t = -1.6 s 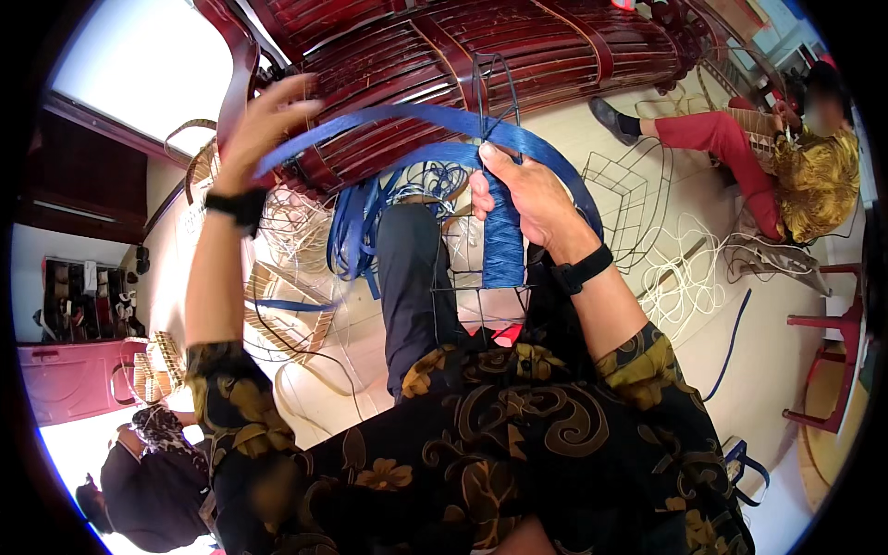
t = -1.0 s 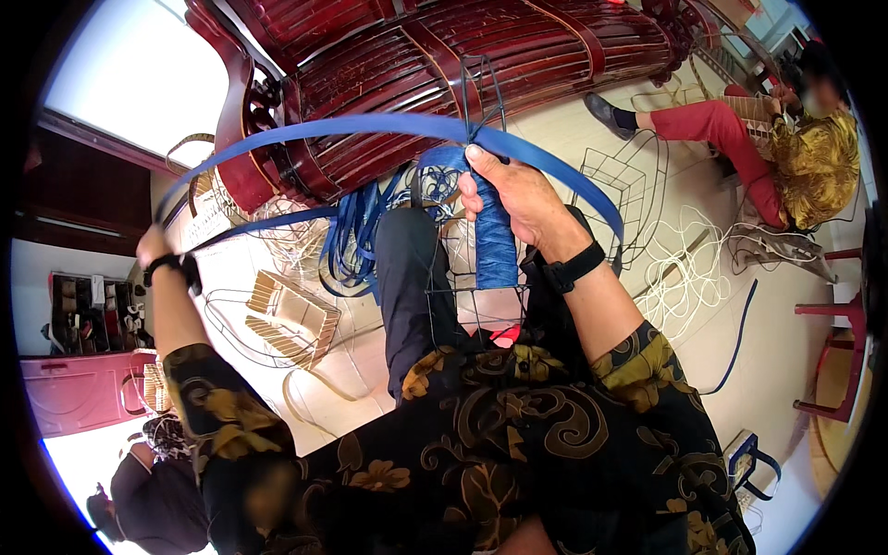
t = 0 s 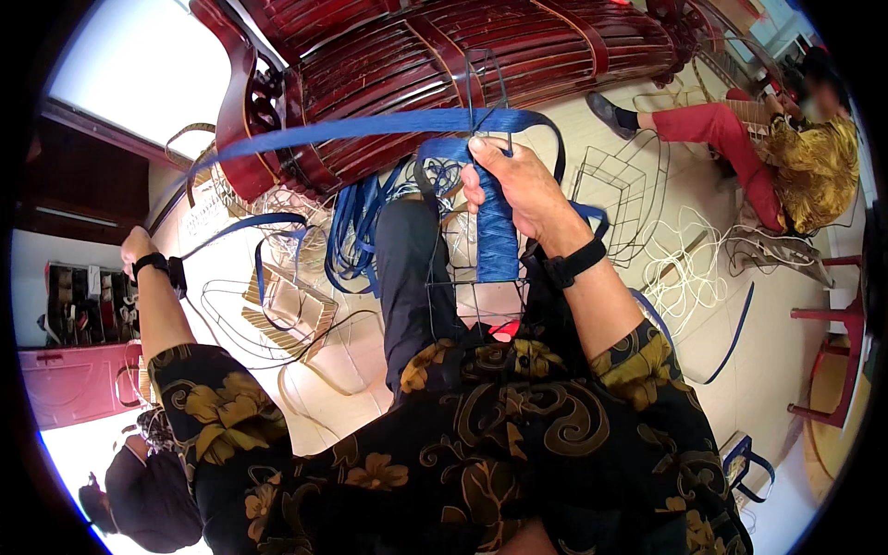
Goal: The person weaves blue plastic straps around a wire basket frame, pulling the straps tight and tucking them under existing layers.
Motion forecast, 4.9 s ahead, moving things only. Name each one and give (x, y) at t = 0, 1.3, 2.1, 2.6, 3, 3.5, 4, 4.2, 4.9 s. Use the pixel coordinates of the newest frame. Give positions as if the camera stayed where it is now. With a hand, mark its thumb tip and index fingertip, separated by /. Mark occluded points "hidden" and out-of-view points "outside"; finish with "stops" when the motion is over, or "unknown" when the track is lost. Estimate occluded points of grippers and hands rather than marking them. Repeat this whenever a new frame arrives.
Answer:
long blue plastic strap: (382, 123) (513, 121) (524, 130) (420, 115) (442, 147) (417, 136) (406, 143) stops
left hand: (134, 230)/(131, 246) (442, 111)/(460, 84) (340, 109)/(342, 81) (322, 134)/(316, 143) (237, 139)/(246, 142) (443, 122)/(474, 139) (433, 130)/(446, 149) stops
right hand: (474, 143)/(470, 161) (478, 141)/(476, 159) (476, 139)/(472, 157) (476, 142)/(472, 158) (474, 142)/(470, 158) (477, 146)/(465, 156) (465, 177)/(460, 172) stops

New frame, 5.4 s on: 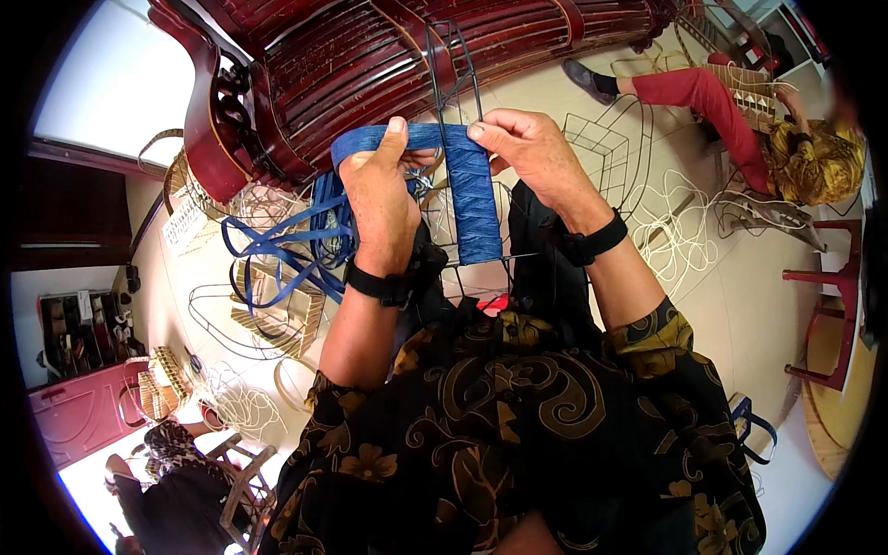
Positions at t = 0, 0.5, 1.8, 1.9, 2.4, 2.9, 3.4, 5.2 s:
wire basket frame with blue-wrapped handle: (476, 225) (476, 224) (472, 225) (472, 225) (473, 233) (475, 229) (486, 243) (480, 217)
long blue plastic strap: (375, 137) (371, 136) (368, 147) (367, 146) (372, 168) (377, 151) (406, 160) (448, 94)
left hand: (394, 120)/(417, 137) (392, 116)/(415, 131) (392, 127)/(418, 146) (389, 128)/(418, 146) (391, 149)/(420, 163) (418, 138)/(426, 166) (467, 157)/(461, 138) (467, 115)/(481, 120)
right hand: (471, 128)/(469, 145) (456, 131)/(454, 140) (465, 141)/(469, 159) (462, 133)/(472, 155) (466, 151)/(481, 174) (480, 148)/(490, 147) (458, 156)/(453, 121) (481, 87)/(450, 77)

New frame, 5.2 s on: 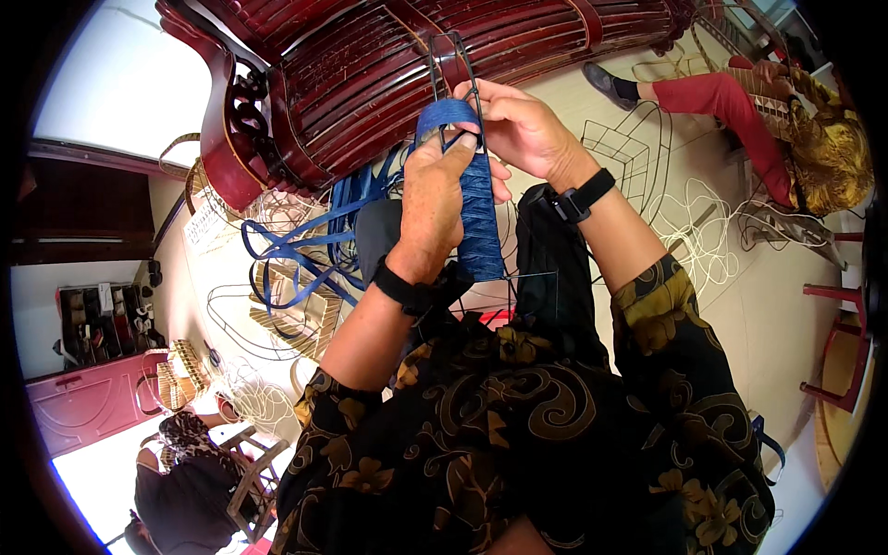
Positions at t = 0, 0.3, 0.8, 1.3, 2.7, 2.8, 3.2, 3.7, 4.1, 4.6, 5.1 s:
long blue plastic strap: (447, 112) (461, 127) (546, 113) (559, 109) (470, 133) (470, 133) (558, 120) (517, 153) (511, 121) (535, 161) (520, 122)
left hand: (466, 135)/(482, 139) (470, 138)/(487, 135) (467, 137)/(494, 144) (473, 137)/(500, 149) (472, 147)/(496, 152) (474, 148)/(497, 151) (465, 136)/(488, 146) stops
right hand: (480, 105)/(449, 95) (501, 96)/(468, 108) (699, 119)/(642, 82) (770, 155)/(766, 153) (509, 140)/(506, 120) (512, 133)/(510, 119) (805, 280)/(806, 275) (704, 214)/(699, 197) (661, 172)/(651, 170) (778, 264)/(784, 251) (643, 172)/(640, 172)

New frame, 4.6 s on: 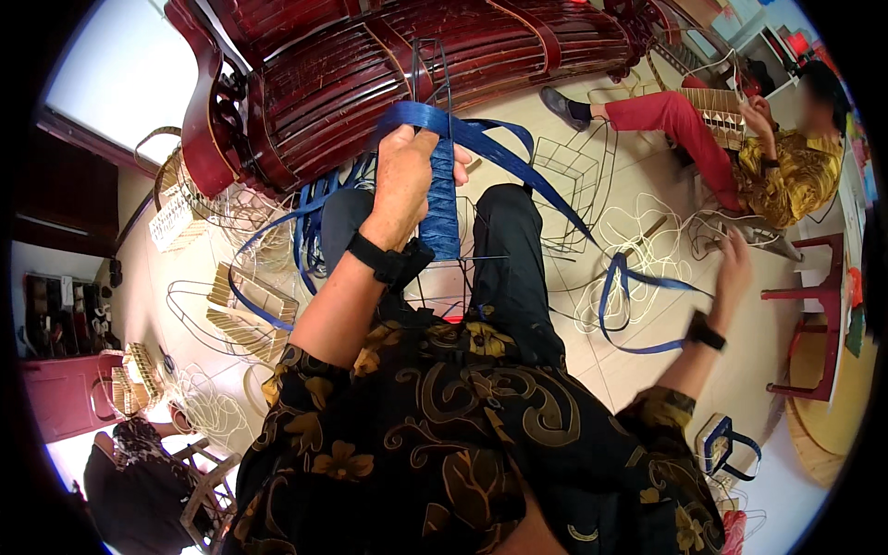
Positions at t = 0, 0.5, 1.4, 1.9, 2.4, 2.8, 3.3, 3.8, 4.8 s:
long blue plastic strap: (486, 146) (475, 121) (444, 121) (510, 154) (430, 111) (522, 136) (468, 139) (584, 159) (472, 128)
right hand: (725, 246)/(730, 235) (584, 161)/(582, 164) (473, 140)/(478, 145) (750, 342)/(748, 354) (471, 147)/(465, 152) (702, 250)/(701, 265) (641, 203)/(638, 193) (646, 207)/(649, 213) (484, 117)/(488, 117)

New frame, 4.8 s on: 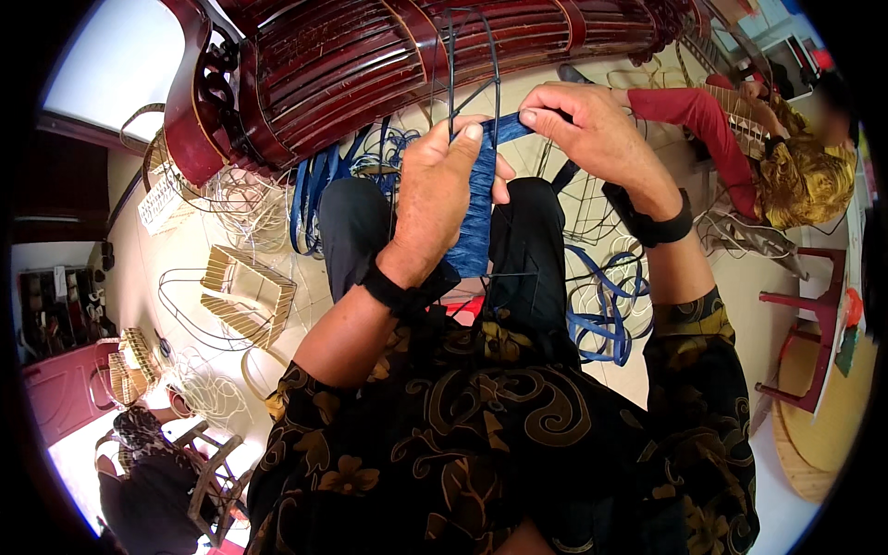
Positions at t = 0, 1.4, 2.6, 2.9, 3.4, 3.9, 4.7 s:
wire basket frame with blue-wrapped handle: (472, 236) (467, 223) (463, 228) (458, 227) (457, 218) stops
long blue plastic strap: (511, 126) (512, 138) (482, 137) (470, 116) (479, 129) (477, 128) (483, 137)
left hand: (473, 126)/(496, 130) (476, 130)/(492, 147) (464, 125)/(481, 115) (472, 136)/(483, 117) (457, 144)/(478, 89) (463, 127)/(484, 91) (468, 128)/(486, 108)
right hand: (527, 117)/(530, 115) (529, 131)/(551, 141) (483, 119)/(501, 133) (473, 105)/(486, 122) (478, 109)/(487, 115) (475, 107)/(472, 130) (478, 112)/(487, 120)

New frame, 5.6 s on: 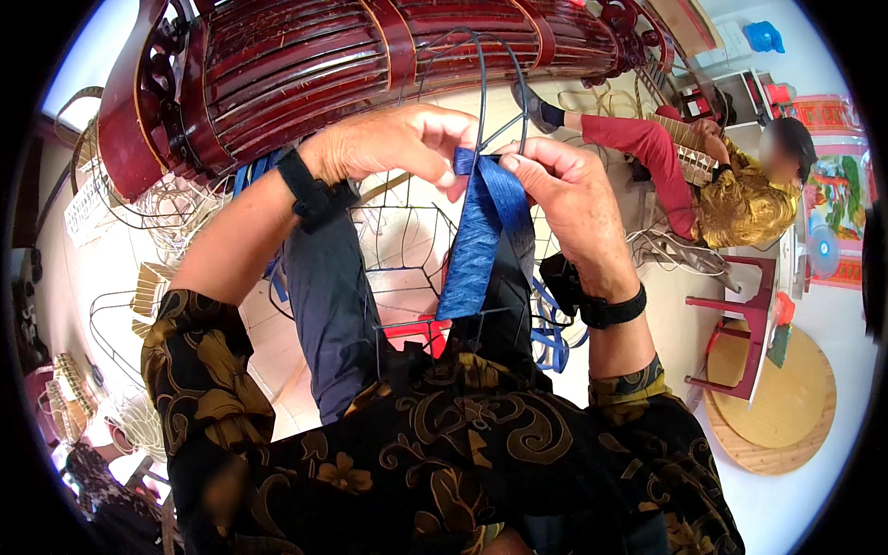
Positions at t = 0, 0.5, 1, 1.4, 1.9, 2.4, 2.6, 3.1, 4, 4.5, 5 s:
long blue plastic strap: (499, 180) (490, 162) (470, 144) (465, 140) (404, 125) (477, 160) (433, 135) (397, 91) (427, 106) (429, 75) (423, 101)
left hand: (459, 182)/(470, 163) (457, 144)/(464, 136) (423, 117)/(431, 117) (433, 138)/(446, 92) (373, 152)/(374, 125) (441, 144)/(441, 129) (388, 135)/(393, 126) (343, 132)/(346, 90) (332, 107)/(351, 44) (348, 22)/(347, 28) (335, 92)/(365, 42)
right hand: (506, 159)/(503, 176) (508, 157)/(496, 168) (499, 152)/(490, 162) (495, 147)/(489, 158) (487, 146)/(482, 153) (491, 147)/(486, 154) (480, 143)/(479, 154) (481, 137)/(475, 152) (493, 142)/(497, 162) (503, 144)/(497, 160) (495, 142)/(493, 158)

